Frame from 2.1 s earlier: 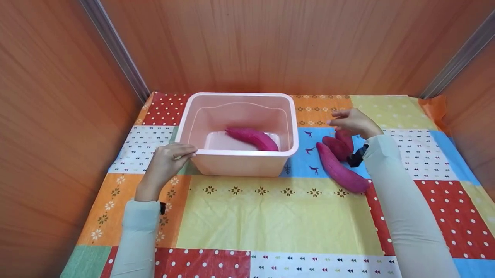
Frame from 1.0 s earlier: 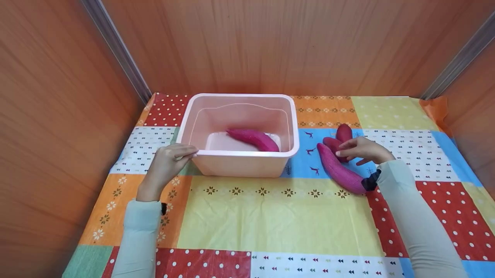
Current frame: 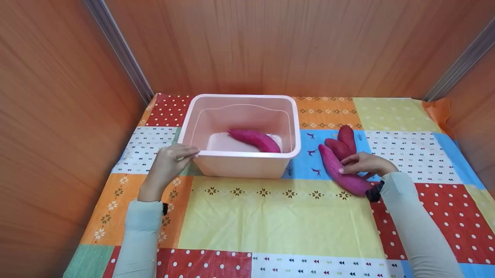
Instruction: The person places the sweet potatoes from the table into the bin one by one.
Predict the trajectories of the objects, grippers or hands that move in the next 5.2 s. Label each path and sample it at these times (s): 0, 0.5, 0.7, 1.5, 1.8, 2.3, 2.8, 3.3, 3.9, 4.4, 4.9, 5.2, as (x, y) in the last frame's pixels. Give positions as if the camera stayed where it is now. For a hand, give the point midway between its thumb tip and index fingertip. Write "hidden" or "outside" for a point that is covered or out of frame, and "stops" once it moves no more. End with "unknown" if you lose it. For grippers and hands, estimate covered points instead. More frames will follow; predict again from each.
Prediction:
large curved magenta sweet potato: (340, 174) (341, 174) (341, 173) (341, 173) (341, 173) (341, 174) (341, 174) (341, 169) (336, 163) (336, 159) (334, 153) (332, 148)
right hand: (337, 167) (336, 172) (336, 171) (336, 171) (336, 171) (336, 171) (336, 171) (337, 166) (331, 160) (330, 156) (329, 150) (327, 144)

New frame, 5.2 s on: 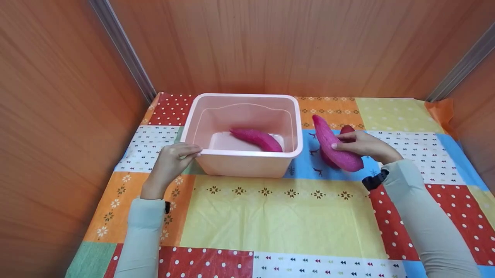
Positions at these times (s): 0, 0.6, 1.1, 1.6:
large curved magenta sweet potato: (334, 148) (333, 136) (330, 130) (322, 125)
right hand: (329, 144) (327, 132) (325, 124) (316, 119)

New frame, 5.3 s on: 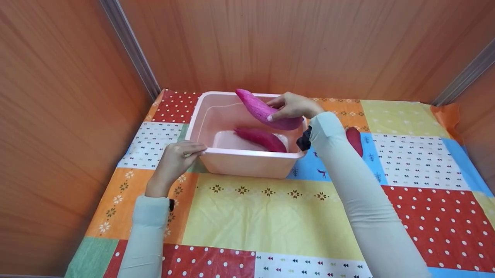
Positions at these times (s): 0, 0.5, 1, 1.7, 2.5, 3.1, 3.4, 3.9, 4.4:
large curved magenta sweet potato: (267, 114) (263, 115) (259, 118) (258, 120) (256, 125) (252, 143) stops
right hand: (262, 113) (259, 116) (257, 120) (255, 122) (254, 125) (255, 124) (255, 124) (257, 121) (262, 113)

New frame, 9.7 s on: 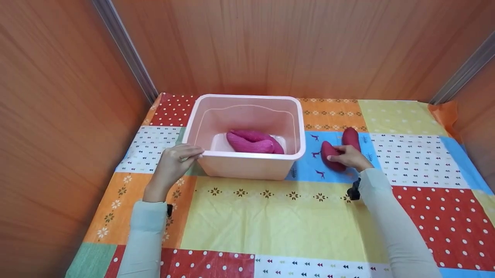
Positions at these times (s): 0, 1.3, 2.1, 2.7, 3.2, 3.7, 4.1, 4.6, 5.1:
small dark red sweet potato: (333, 158) (332, 157) (334, 150) (336, 143) (337, 135) (336, 128) (332, 123) (325, 117) (319, 111)
right hand: (327, 152) (327, 152) (327, 144) (329, 137) (330, 130) (329, 124) (325, 119) (317, 113) (311, 107)

